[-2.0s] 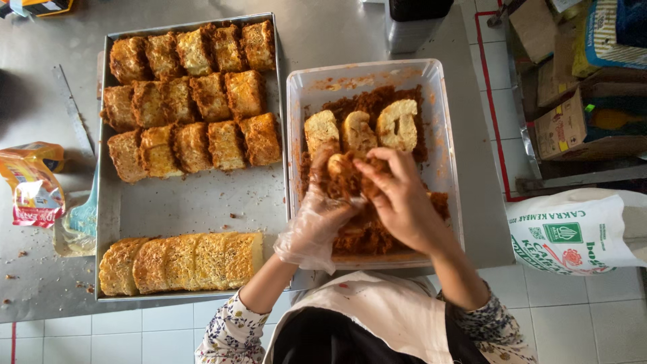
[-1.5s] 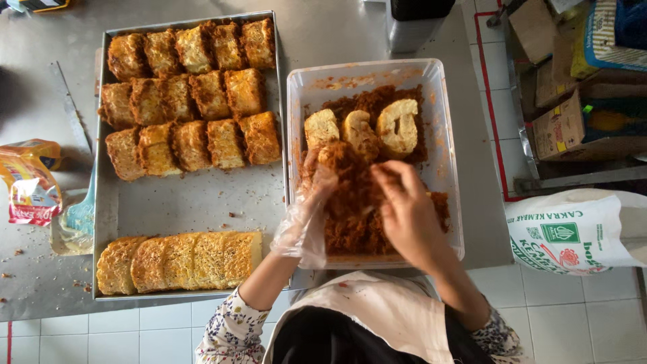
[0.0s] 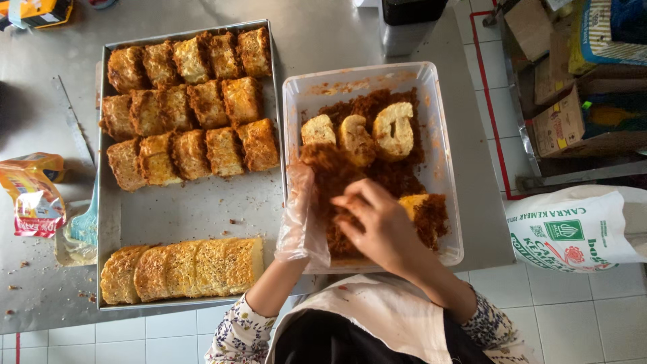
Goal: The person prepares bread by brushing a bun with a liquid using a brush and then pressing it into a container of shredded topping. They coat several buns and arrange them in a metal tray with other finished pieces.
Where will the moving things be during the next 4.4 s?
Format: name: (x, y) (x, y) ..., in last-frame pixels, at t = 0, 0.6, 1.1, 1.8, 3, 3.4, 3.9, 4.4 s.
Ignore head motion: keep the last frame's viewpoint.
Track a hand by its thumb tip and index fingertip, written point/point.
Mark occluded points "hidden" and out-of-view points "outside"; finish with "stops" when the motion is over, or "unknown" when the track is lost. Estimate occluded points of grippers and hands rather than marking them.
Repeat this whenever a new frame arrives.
floss-coated bread bun: (326, 170) (330, 171) (326, 173) (341, 171) (392, 190) (360, 194) (358, 202) (205, 207)
left hand: (297, 189)/(315, 172) (313, 191)/(316, 175) (300, 187)/(309, 169) (318, 195)/(319, 169) (338, 209)/(335, 177) (352, 184)/(357, 168) (336, 192)/(342, 171) (198, 184)/(204, 177)
right hand: (341, 220)/(340, 205) (371, 203)/(353, 176) (356, 200)/(353, 195) (339, 197)/(346, 168) (372, 227)/(446, 144) (346, 253)/(400, 192) (349, 256)/(410, 181) (423, 232)/(500, 169)

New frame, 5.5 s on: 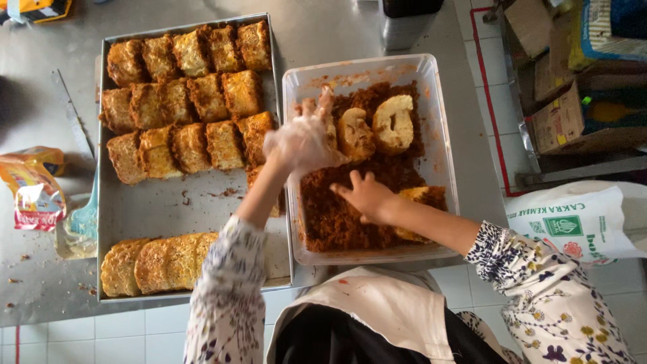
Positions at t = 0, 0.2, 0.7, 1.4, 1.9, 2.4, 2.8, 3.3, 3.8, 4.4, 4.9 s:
floss-coated bread bun: (323, 140) (321, 144) (367, 187) (364, 189) (363, 192) (364, 197) stops
left hand: (346, 154)/(328, 90) (340, 156)/(330, 111) (374, 215)/(365, 136) (358, 200)/(362, 167) (357, 193)/(359, 168) (361, 197)/(361, 171) (361, 204)/(359, 182) (367, 202)/(383, 179) (355, 197)/(368, 171) (384, 184)/(399, 156) (375, 198)/(388, 178)
right hand: (366, 217)/(331, 186) (365, 207)/(343, 190) (390, 183)/(387, 156) (379, 200)/(375, 178) (380, 175)/(371, 156) (385, 204)/(393, 193) (379, 189)/(376, 173) (406, 168)/(405, 152) (424, 174)/(421, 158) (414, 176)/(413, 160) (420, 179)/(419, 162)

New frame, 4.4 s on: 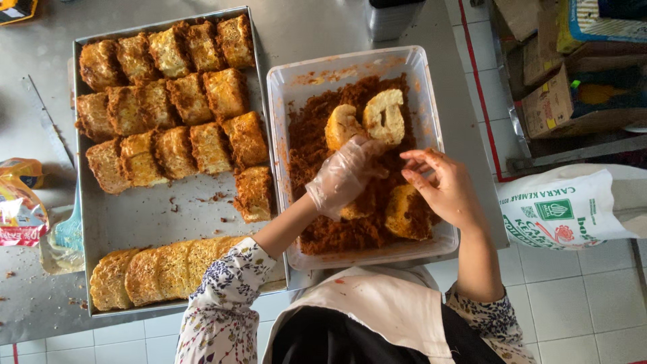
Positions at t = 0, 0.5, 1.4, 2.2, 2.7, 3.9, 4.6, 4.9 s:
floss-coated bread bun: (356, 200) (357, 199) hidden (355, 194) (356, 189) hidden (353, 189) (367, 183)
left hand: (374, 181)/(388, 151) (366, 196)/(378, 174) (352, 183)/(366, 170) (327, 177)/(325, 157) (338, 168)/(334, 163) (385, 210)/(367, 178) (358, 226)/(367, 158) (357, 223)/(353, 152)
right hand: (405, 172)/(402, 155) (411, 174)/(409, 157) (411, 175)/(409, 157) (412, 178)/(410, 160) (415, 181)/(413, 162) (411, 181)/(408, 162) (388, 219)/(400, 157) (359, 220)/(442, 144)

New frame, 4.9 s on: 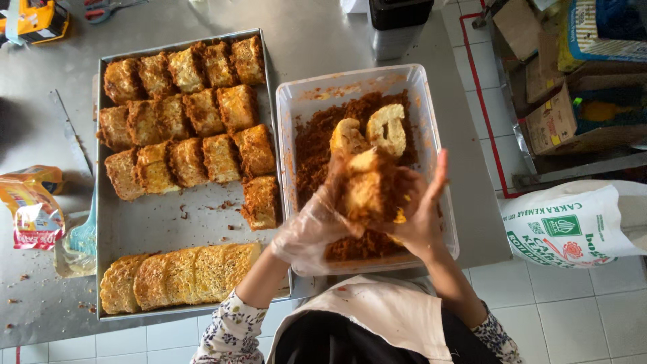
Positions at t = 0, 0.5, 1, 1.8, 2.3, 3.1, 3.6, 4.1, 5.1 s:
floss-coated bread bun: (371, 188) (326, 182) (326, 183) (338, 179) (335, 175) (331, 175) (331, 172) (335, 182) (335, 185)
left hand: (361, 225)/(358, 158) (330, 195)/(325, 174) (305, 194)/(297, 160) (311, 173)/(328, 158) (320, 181)/(334, 162) (320, 172)/(320, 155) (337, 178)/(335, 156) (323, 178)/(327, 170) (333, 180)/(338, 166)
right hand: (363, 224)/(443, 152) (366, 219)/(348, 191) (348, 229)/(341, 221) (351, 197)/(350, 174) (334, 183)/(336, 164) (343, 201)/(345, 177) (352, 179)/(353, 171) (341, 203)/(352, 173) (344, 210)/(347, 196)

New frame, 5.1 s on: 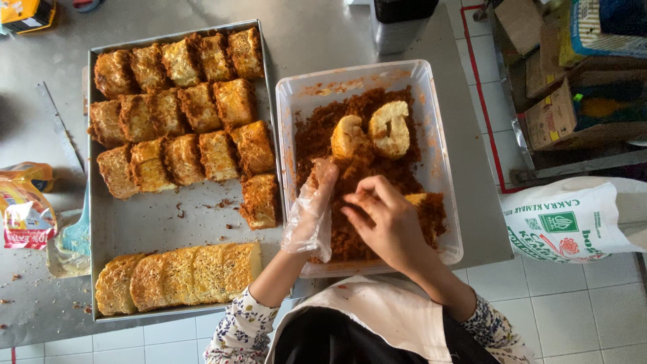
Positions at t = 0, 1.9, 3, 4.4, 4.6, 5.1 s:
floss-coated bread bun: (336, 184) (372, 199) (220, 210) stops
golden bread bun: (350, 138) (350, 138) (350, 138) (340, 144) (346, 138) (356, 186)
left hand: (333, 179)/(339, 165) (340, 219)/(332, 181) (200, 208)/(211, 177) (337, 164)/(308, 109) (362, 173)/(332, 97) (362, 219)/(355, 140)
right hand: (344, 210)/(348, 196) (352, 230)/(426, 164) (347, 227)/(399, 159) (349, 138)/(336, 114) (364, 148)/(353, 127) (361, 181)/(350, 169)

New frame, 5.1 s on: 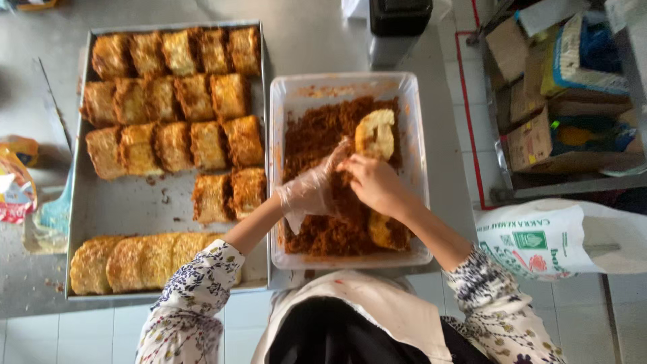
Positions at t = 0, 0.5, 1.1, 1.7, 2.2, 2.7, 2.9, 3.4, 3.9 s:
golden bread bun: (346, 184) (340, 193) (335, 190) (329, 194) (322, 190) (331, 192) (334, 191) (340, 191) (346, 169)
left hand: (350, 216)/(348, 139) (332, 182)/(338, 158) (324, 181)/(326, 162) (319, 184)/(326, 173) (315, 175)/(315, 156) (321, 188)/(325, 166) (323, 181)/(326, 156) (358, 219)/(344, 150) (353, 204)/(345, 128)
right hand: (351, 180)/(341, 167) (351, 192)/(352, 170) (349, 179)/(341, 166) (333, 206)/(345, 188) (323, 209)/(326, 192) (347, 173)/(339, 165) (358, 185)/(350, 179) (391, 187)/(391, 166) (364, 213)/(396, 158)

